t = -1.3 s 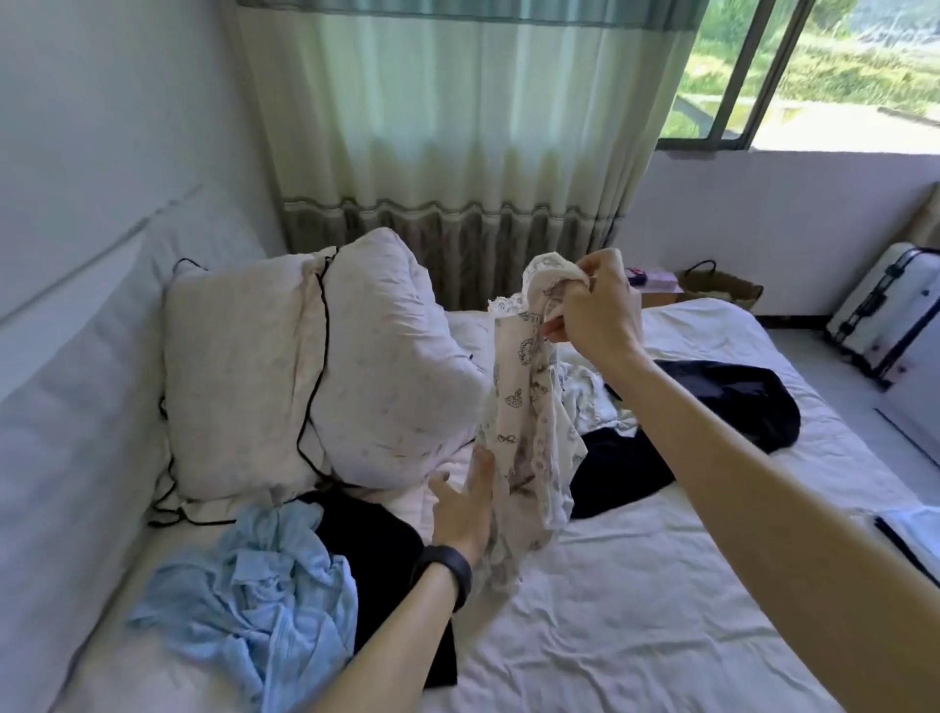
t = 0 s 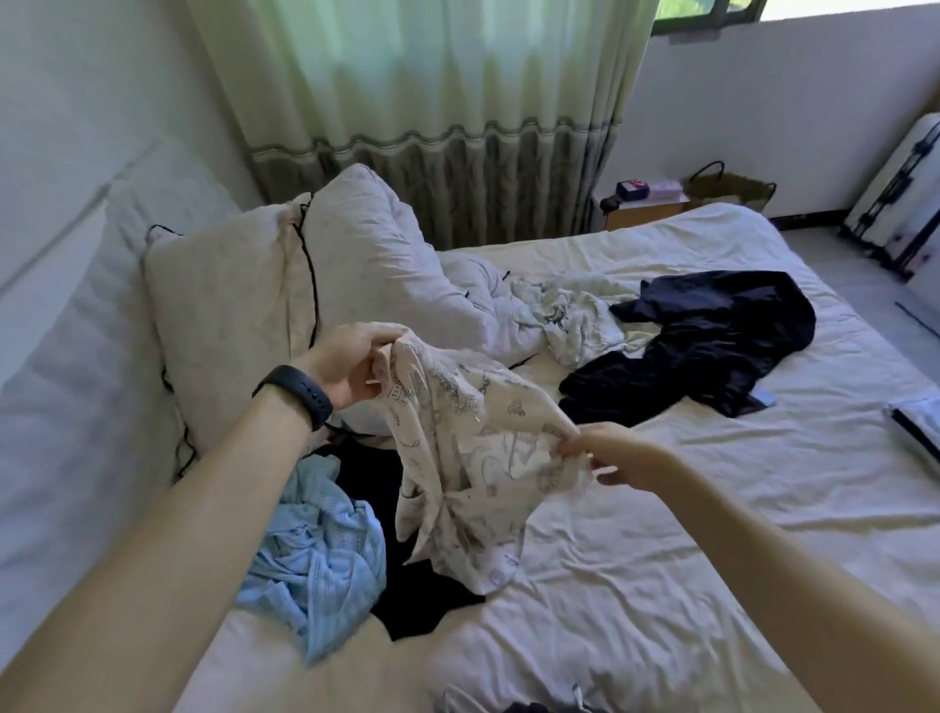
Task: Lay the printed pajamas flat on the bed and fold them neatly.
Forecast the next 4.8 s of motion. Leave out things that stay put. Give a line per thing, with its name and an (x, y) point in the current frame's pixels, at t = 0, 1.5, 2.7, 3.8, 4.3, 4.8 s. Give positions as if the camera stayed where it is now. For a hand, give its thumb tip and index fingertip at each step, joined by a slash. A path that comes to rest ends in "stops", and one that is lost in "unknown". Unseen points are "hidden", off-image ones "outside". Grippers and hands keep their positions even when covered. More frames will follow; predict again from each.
white printed pajama shirt: (473, 456) (481, 535) outside (539, 553) (543, 570) (549, 576)
left hand: (408, 335)/(417, 341) (410, 506)/(434, 492) (500, 555)/(439, 570) (545, 657)/(526, 598) outside/(502, 683) outside
right hand: (564, 457)/(557, 456) (590, 517)/(583, 530) (865, 506)/(897, 583) (583, 621)/(609, 595) outside/(653, 688) outside/(671, 699)

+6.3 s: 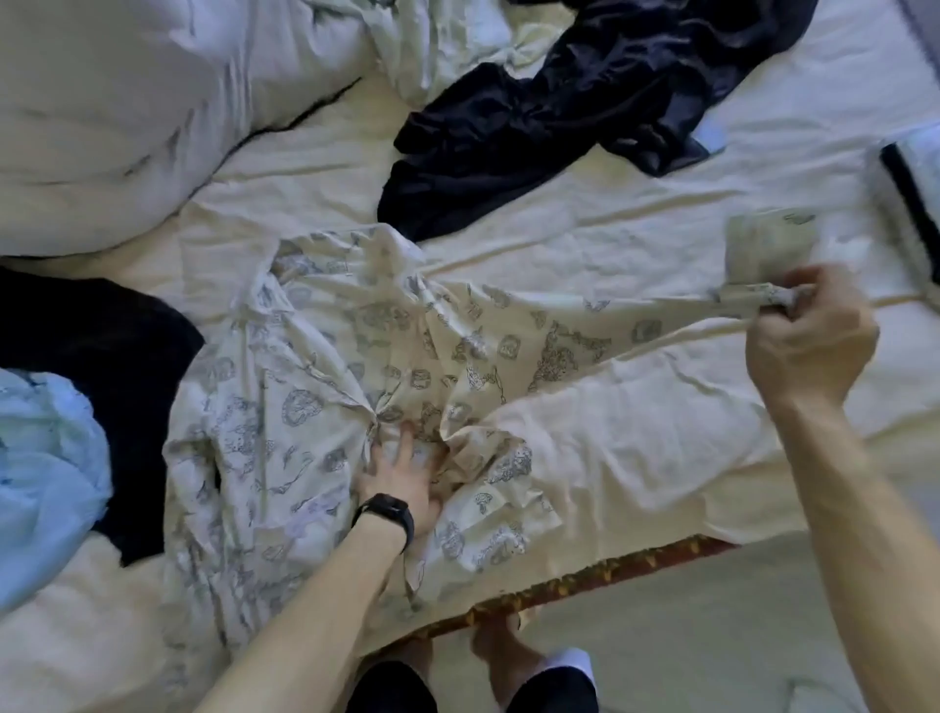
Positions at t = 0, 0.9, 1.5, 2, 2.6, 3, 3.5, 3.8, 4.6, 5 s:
white printed pajama shirt: (374, 419) (372, 431) (377, 453) (371, 455) (395, 458) (413, 427) (415, 415) (398, 415) (381, 424) (366, 424)
left hand: (432, 494)/(433, 444) (474, 582)/(449, 511) (337, 698)/(283, 628) (267, 679)/(271, 657) (386, 450)/(380, 420) (428, 306)/(440, 256) (426, 303)/(406, 276) (392, 272)/(384, 268) (303, 306)/(292, 312) (297, 294)/(280, 296)
right hand: (785, 310)/(781, 290) (532, 527)/(509, 494) (534, 665)/(538, 630) (424, 648)/(436, 583) (502, 436)/(519, 410) (538, 340)/(551, 333) (511, 303)/(523, 288) (491, 267)/(495, 276) (343, 295)/(386, 275) (402, 254)/(392, 269)

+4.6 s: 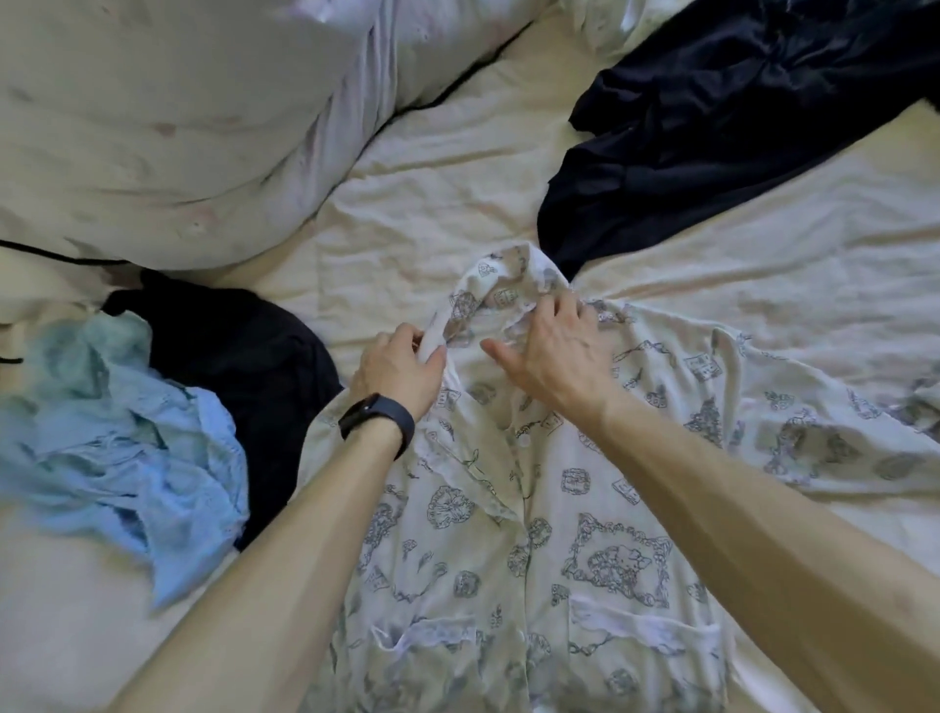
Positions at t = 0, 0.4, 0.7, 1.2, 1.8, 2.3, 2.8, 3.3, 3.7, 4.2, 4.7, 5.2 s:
white printed pajama shirt: (521, 507) (506, 516) (495, 528) (506, 527) (516, 507) (519, 497) (531, 502) (514, 505) (507, 516) (506, 511) (501, 495) (507, 498)
left hand: (440, 343)/(427, 345) (436, 336)/(417, 340) (413, 318)/(439, 340) (471, 370)/(470, 359) (513, 303)/(498, 295) (481, 279)/(469, 289) (502, 269)/(490, 299) (430, 306)/(446, 303) (463, 291)/(450, 295) (419, 267)/(415, 286) (506, 326)/(457, 319) (471, 333)/(463, 328)
right hand: (489, 335)/(543, 304) (571, 285)/(556, 306) (621, 313)/(605, 336) (590, 331)/(599, 321) (516, 345)/(530, 320) (535, 299)/(559, 292) (606, 279)/(606, 288) (591, 273)/(582, 284) (556, 336)/(577, 305) (580, 254)/(586, 267) (524, 328)/(566, 318) (557, 326)/(547, 319)

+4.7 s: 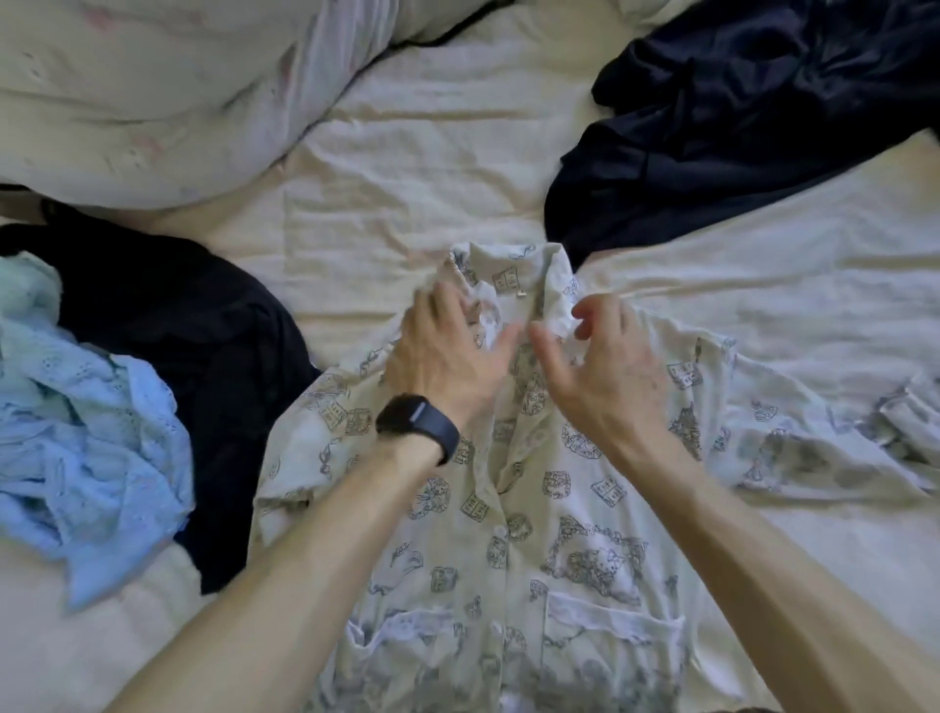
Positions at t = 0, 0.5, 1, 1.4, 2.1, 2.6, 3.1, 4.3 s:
white printed pajama shirt: (499, 500) (499, 499) (501, 499) (501, 505) (512, 538) (514, 507) (712, 484) (875, 481)
left hand: (513, 318)/(459, 305) (469, 321)/(459, 313) (506, 356)/(480, 353) (480, 325)/(472, 350) (546, 458)/(533, 393) (713, 481)/(722, 424) (924, 457)/(902, 420) outside
right hand: (536, 324)/(576, 315) (563, 321)/(551, 312) (524, 364)/(553, 374) (549, 391)/(552, 368) (647, 567)/(685, 535) outside outside outside

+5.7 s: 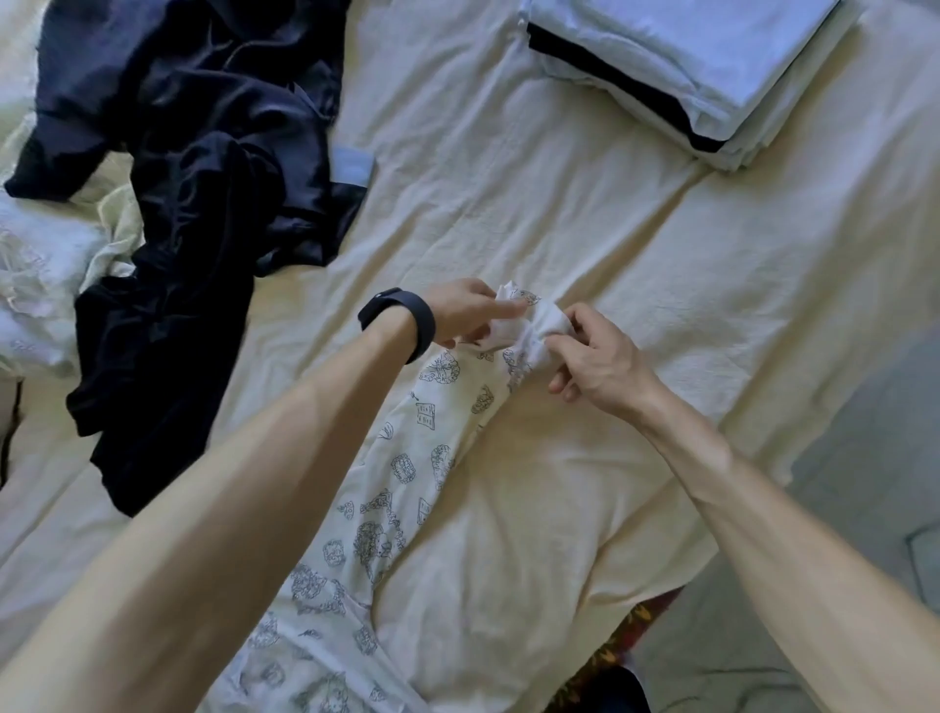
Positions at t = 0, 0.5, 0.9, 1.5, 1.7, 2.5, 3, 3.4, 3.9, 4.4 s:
white printed pajama shirt: (331, 603) (330, 593) (348, 634) outside outside (222, 697) outside outside outside outside
left hand: (526, 305)/(498, 321) (510, 237)/(496, 237) (483, 285)/(469, 280) (317, 621)/(275, 600) (313, 615)/(269, 588) (321, 490)/(303, 467) (386, 639)/(350, 602) outside outside outside
right hand: (548, 338)/(552, 343) (568, 312)/(582, 333) (604, 335)/(601, 323) (391, 494)/(382, 443) (387, 488)/(388, 426) (571, 343)/(590, 329) (396, 518)/(386, 463) outside/(234, 686) outside outside

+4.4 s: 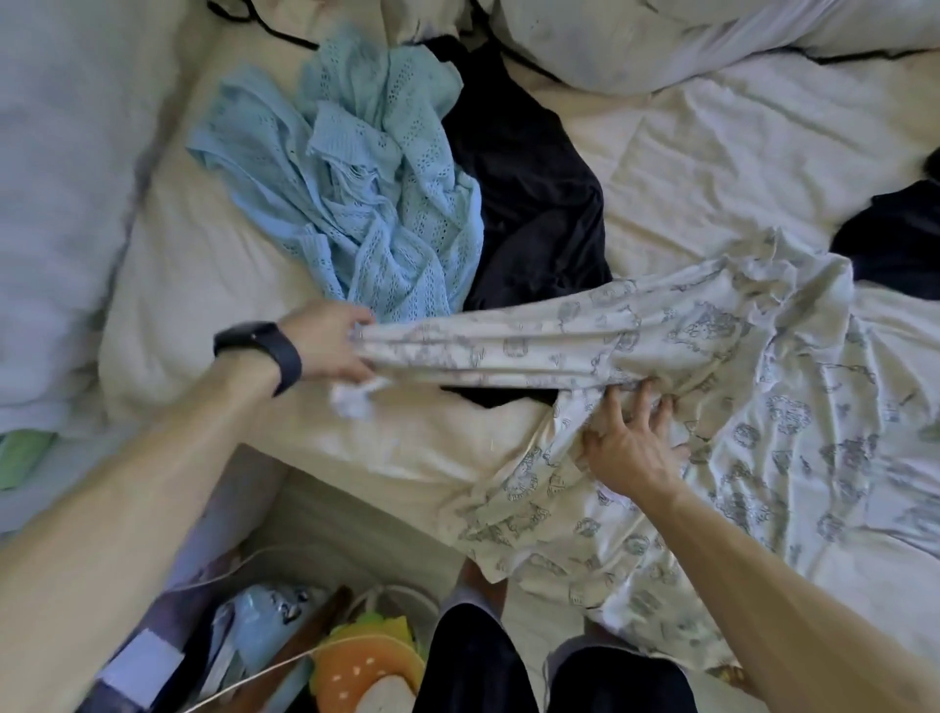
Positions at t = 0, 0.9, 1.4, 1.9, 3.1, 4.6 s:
white printed pajama shirt: (712, 441) (643, 408) (660, 419) (691, 417) (619, 336) (699, 409)
left hand: (382, 374)/(378, 336) (422, 277)/(422, 298) (464, 270)/(448, 285) (418, 253)/(409, 244) (303, 178)/(267, 179) (557, 432)/(563, 412)
right hand: (589, 431)/(612, 390) (537, 248)/(537, 250) (602, 288)/(612, 258) (622, 298)/(636, 256) (442, 264)/(455, 243) (564, 380)/(560, 382)

